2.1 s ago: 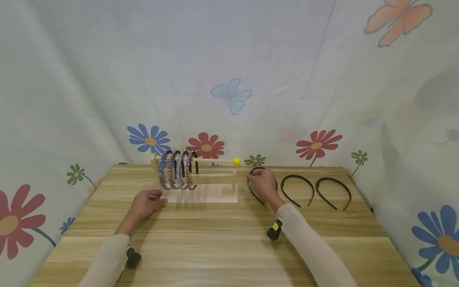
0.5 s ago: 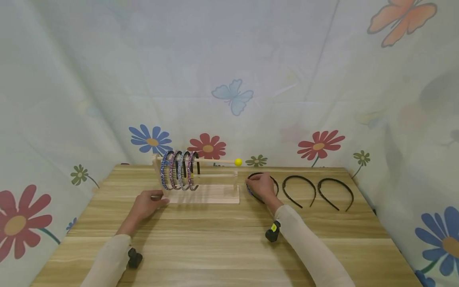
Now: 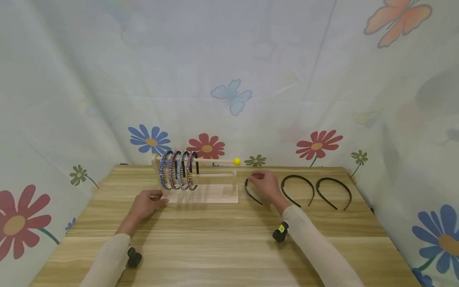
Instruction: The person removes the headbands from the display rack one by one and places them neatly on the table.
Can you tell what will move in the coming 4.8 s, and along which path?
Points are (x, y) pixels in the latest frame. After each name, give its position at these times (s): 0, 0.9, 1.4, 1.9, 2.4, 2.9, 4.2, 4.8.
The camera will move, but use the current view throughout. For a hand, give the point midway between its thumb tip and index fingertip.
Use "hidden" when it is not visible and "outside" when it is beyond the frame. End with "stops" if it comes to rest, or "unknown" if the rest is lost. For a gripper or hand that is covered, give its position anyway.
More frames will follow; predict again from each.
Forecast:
pink rhinestone headband: (191, 170) (191, 170) (191, 170) (191, 170) (191, 170) (191, 170) (200, 163) (202, 158)
right hand: (245, 174) (244, 169) (224, 167) (199, 171) (187, 175) (185, 177) (196, 170) (198, 164)

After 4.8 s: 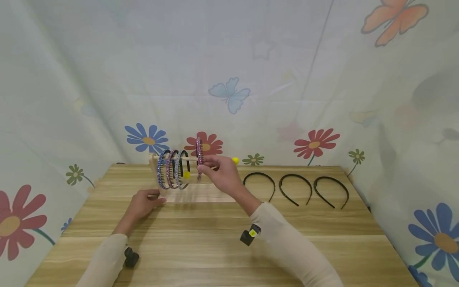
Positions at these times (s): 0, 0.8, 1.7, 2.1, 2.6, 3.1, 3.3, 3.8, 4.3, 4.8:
pink rhinestone headband: (199, 157) (216, 152) (245, 148) (261, 147) (285, 153) (304, 163) (312, 169) (328, 185) (341, 198) (348, 214)
right hand: (196, 163) (211, 154) (237, 147) (252, 147) (275, 150) (291, 156) (297, 160) (312, 173) (320, 184) (326, 199)

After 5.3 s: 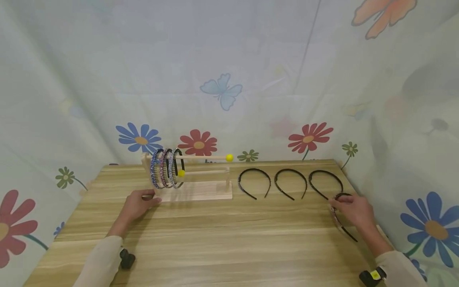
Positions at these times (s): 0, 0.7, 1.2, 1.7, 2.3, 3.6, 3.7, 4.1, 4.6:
right hand: (326, 200) (327, 202) (324, 206) (325, 206) (317, 185) (239, 162) (231, 163) (202, 166) (177, 171)

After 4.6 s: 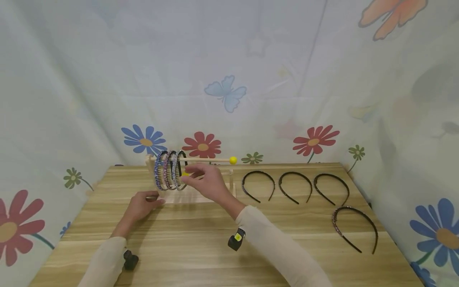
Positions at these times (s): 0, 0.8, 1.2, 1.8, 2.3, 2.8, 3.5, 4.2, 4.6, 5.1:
silver-blue rhinestone headband: (179, 171) (179, 171) (179, 169) (183, 164) (188, 160) (190, 157) (204, 151) (227, 145) (241, 144) (254, 149)
right hand: (180, 173) (171, 179) (173, 178) (177, 170) (182, 165) (184, 163) (199, 156) (221, 149) (234, 149) (246, 152)

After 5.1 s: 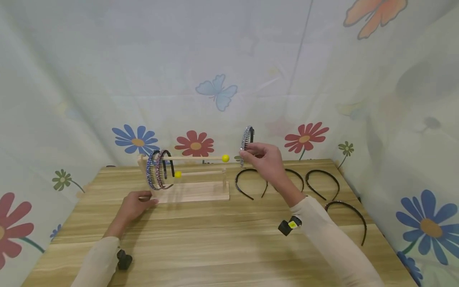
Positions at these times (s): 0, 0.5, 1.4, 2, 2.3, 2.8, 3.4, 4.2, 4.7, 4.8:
silver-blue rhinestone headband: (247, 147) (262, 155) (285, 181) (296, 199) (301, 207) (304, 214) (304, 218) stops
right hand: (238, 150) (249, 154) (269, 174) (278, 188) (281, 195) (283, 202) (281, 205) (279, 208) (269, 188) (264, 183)

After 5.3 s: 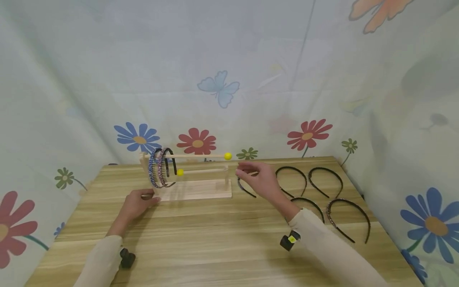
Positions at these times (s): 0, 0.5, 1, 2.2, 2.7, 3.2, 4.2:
purple-pink rhinestone headband: (166, 167) (166, 167) (166, 167) (166, 167) (175, 162) (182, 158) (190, 152)
right hand: (232, 167) (197, 167) (170, 171) (160, 173) (170, 167) (177, 164) (184, 156)

